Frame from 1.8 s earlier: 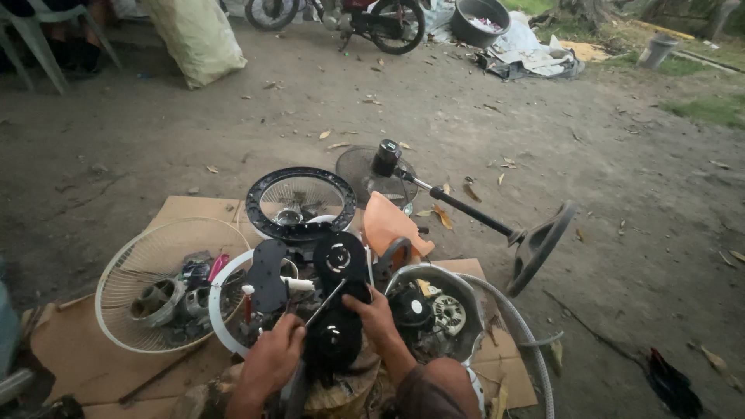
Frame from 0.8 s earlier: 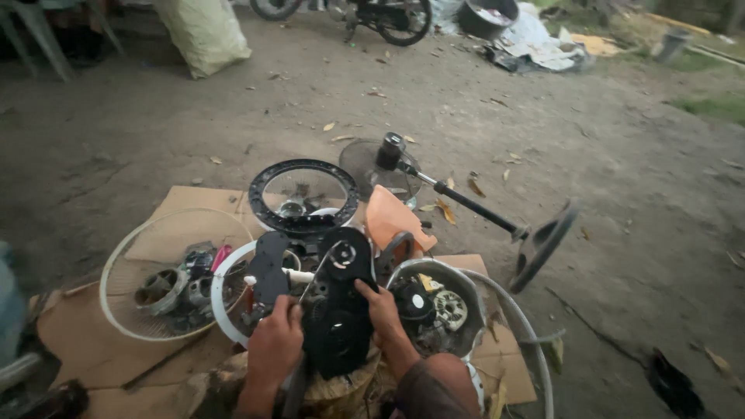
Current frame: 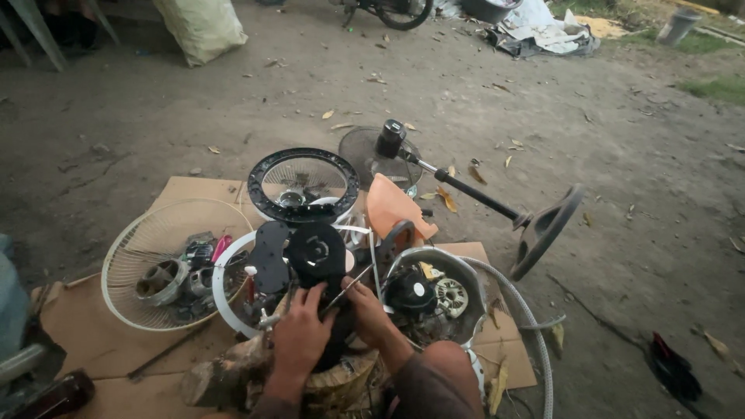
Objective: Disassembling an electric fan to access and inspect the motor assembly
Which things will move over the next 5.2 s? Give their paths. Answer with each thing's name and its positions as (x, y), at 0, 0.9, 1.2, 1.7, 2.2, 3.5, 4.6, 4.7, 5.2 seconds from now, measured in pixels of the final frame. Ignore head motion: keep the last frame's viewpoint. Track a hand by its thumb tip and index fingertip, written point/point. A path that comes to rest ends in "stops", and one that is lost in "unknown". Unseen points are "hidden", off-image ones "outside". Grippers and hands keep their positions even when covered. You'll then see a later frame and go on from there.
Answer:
black oblong plastic fan base: (325, 291) (321, 305) (327, 314) (320, 378) (348, 392) hidden hidden hidden hidden
small black round fan head: hidden hidden hidden hidden (338, 313) (343, 303) (347, 299) (347, 297) (347, 274)
screwdriver: (341, 293) (332, 288) (337, 288) (332, 279) (327, 286) (274, 294) (302, 299) (307, 298) (303, 277)
left hand: (331, 314)/(323, 286) (333, 309)/(321, 287) (340, 308)/(328, 300) (334, 307)/(316, 295) (341, 303)/(325, 280) (292, 299)/(277, 293) (310, 320)/(300, 312) (310, 320)/(297, 318) (328, 275)/(307, 261)
right hand: (348, 281)/(335, 284) (344, 285)/(327, 294) (349, 285)/(338, 299) (362, 284)/(357, 276) (340, 286)/(334, 289) (329, 321)/(359, 291) (325, 322)/(357, 275) (330, 318)/(360, 272) (372, 266)/(378, 242)

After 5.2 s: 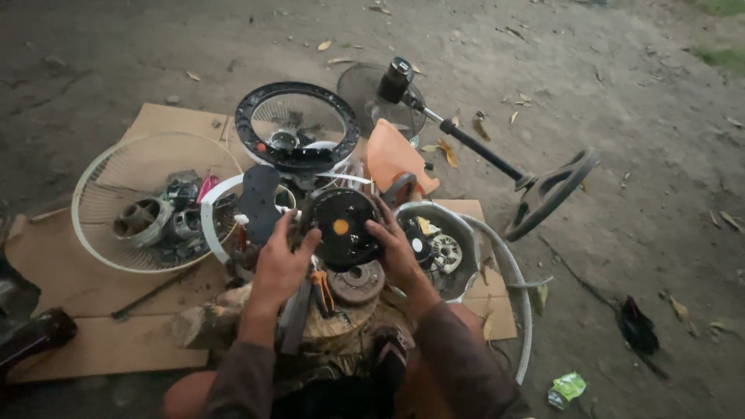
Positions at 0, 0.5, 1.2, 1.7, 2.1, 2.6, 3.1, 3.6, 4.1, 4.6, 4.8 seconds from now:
small black round fan head: (341, 228) (346, 239) (352, 222) (333, 236) (332, 240) (347, 227) (353, 229) (356, 225) (342, 227) stops
screwdriver: (292, 230) (295, 231) (305, 234) (281, 238) (267, 228) (247, 215) (311, 224) (360, 240) (287, 225) stops
left hand: (322, 231)/(296, 212) (319, 237)/(295, 212) (303, 262)/(298, 247) (305, 250)/(295, 254) (312, 253)/(304, 239) (284, 237)/(254, 219) (323, 249)/(322, 239) (343, 274)/(350, 242) (317, 250)/(291, 220) (314, 256)/(286, 213) (317, 259)/(289, 220)
right hand: (369, 221)/(375, 194) (375, 226)/(377, 206) (340, 251)/(376, 199) (344, 267)/(345, 216) (339, 277)/(327, 227) (387, 218)/(390, 196) (399, 215)/(372, 209) (429, 198)/(380, 197) (388, 238)/(372, 210) (351, 248)/(367, 212) (346, 242)/(365, 211)

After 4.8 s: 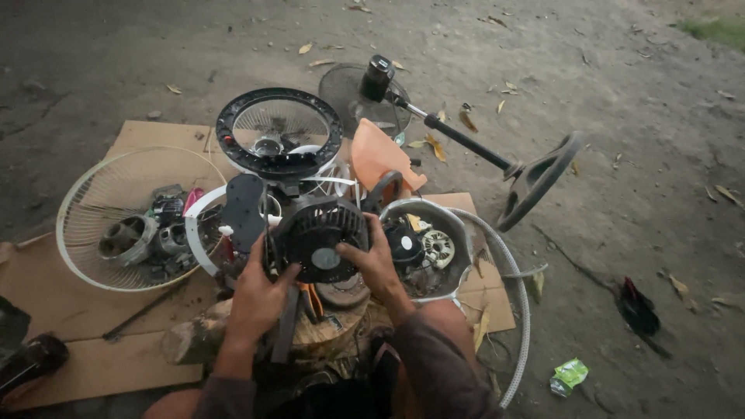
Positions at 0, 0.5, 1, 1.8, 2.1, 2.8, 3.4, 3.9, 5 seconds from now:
small black round fan head: (322, 239) (313, 239) (324, 239) (309, 234) (306, 233) (309, 238) (310, 234) (317, 232) (297, 230)
screwdriver: (268, 239) (257, 237) (269, 235) (253, 235) (247, 235) (244, 237) (251, 231) (258, 237) (229, 225)
left hand: (300, 267)/(271, 229) (280, 260)/(259, 235) (303, 258)/(272, 237) (271, 259)/(266, 241) (263, 259)/(261, 243) (262, 257)/(246, 231) (277, 258)/(253, 236) (294, 262)/(255, 239) (256, 256)/(244, 240)
right hand: (330, 249)/(348, 216) (310, 265)/(333, 213) (333, 231)/(348, 217) (365, 224)/(349, 208) (362, 228)/(351, 207) (328, 265)/(342, 213) (320, 266)/(345, 206) (319, 263)/(354, 204) (316, 267)/(322, 240)

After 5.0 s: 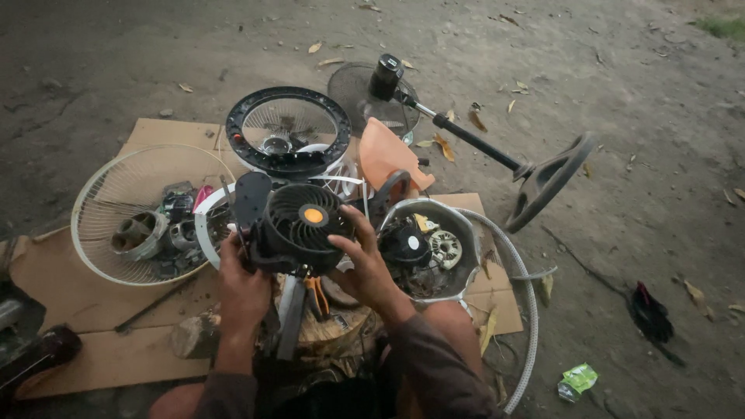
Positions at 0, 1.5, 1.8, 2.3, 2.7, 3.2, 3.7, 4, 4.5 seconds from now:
small black round fan head: (303, 227) (345, 243) (344, 270) (348, 268) (348, 268) (347, 267) (347, 267) (344, 266) (352, 256)
screwdriver: (235, 221) (303, 255) (320, 267) (321, 266) (327, 275) (329, 273) (333, 270) (340, 272) (279, 250)
left hand: (262, 252)/(250, 236) (302, 287)/(292, 259) (303, 299)/(293, 273) (306, 297)/(300, 272) (313, 300)/(311, 284) (318, 301)/(315, 281) (319, 303)/(323, 270) (333, 308)/(332, 280) (275, 277)/(265, 262)
right hand: (320, 264)/(327, 237) (342, 254)/(369, 233) (342, 276)/(369, 224) (349, 265)/(372, 233) (342, 265)/(366, 240) (339, 266)/(362, 240) (338, 263)/(363, 238) (334, 265)/(359, 239) (351, 262)/(376, 232)

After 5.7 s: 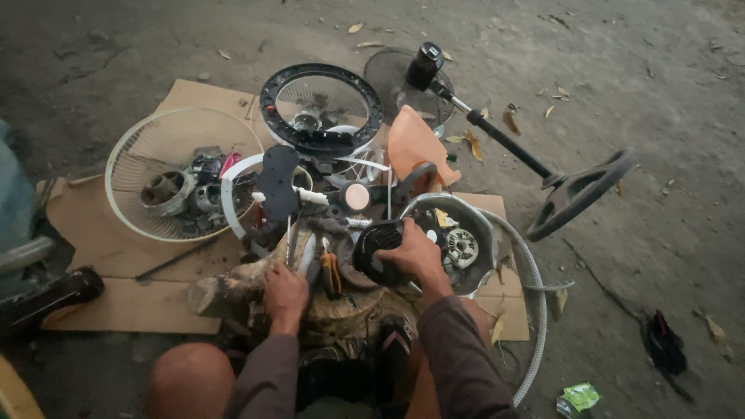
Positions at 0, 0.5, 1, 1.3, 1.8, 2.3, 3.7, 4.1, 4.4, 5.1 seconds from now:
small black round fan head: (382, 251) (377, 256) (367, 265) (363, 266) (352, 260) (368, 262) (364, 252) (365, 254) (368, 258) (370, 259)
long dark metal bar: hidden (288, 255) (294, 250) (291, 242) (278, 239) (339, 249) (422, 283) (375, 287) (391, 270) (381, 261)
left hand: (294, 275)/(284, 269) (279, 276)/(279, 276) (286, 282)/(275, 291) (291, 287)/(282, 287) (277, 276)/(272, 276) (313, 261)/(309, 253) (328, 340)/(324, 306) (327, 332)/(320, 311) (336, 335)/(331, 310) (342, 324)/(338, 294)
right hand: (378, 253)/(404, 224) (373, 263)/(392, 227) (366, 274)/(378, 235) (360, 273)/(372, 232) (349, 248)/(369, 223) (371, 241)/(390, 225) (355, 280)/(387, 227) (360, 281)/(386, 226) (363, 285)/(387, 228) (371, 288)/(382, 229)

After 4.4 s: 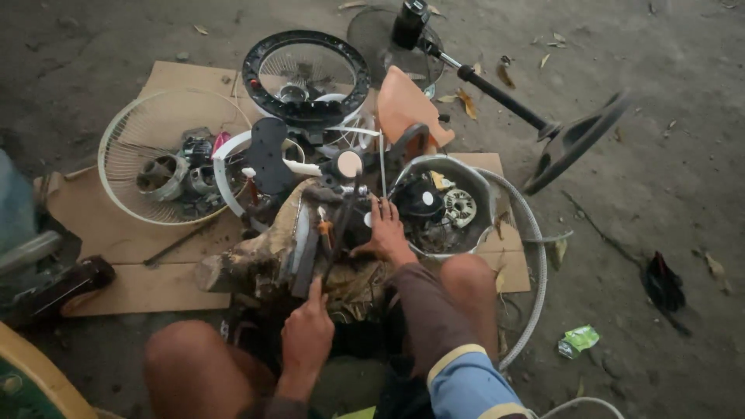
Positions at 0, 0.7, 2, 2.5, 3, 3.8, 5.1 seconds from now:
long dark metal bar: (340, 233) (337, 219) (321, 251) (323, 248) (319, 247) (331, 236) (317, 214)
left hand: (324, 303)/(318, 279) (328, 292)/(322, 263) (325, 293)/(320, 285) (324, 292)/(315, 281) (323, 292)/(314, 282) (330, 296)/(322, 284) (323, 288)/(317, 274)

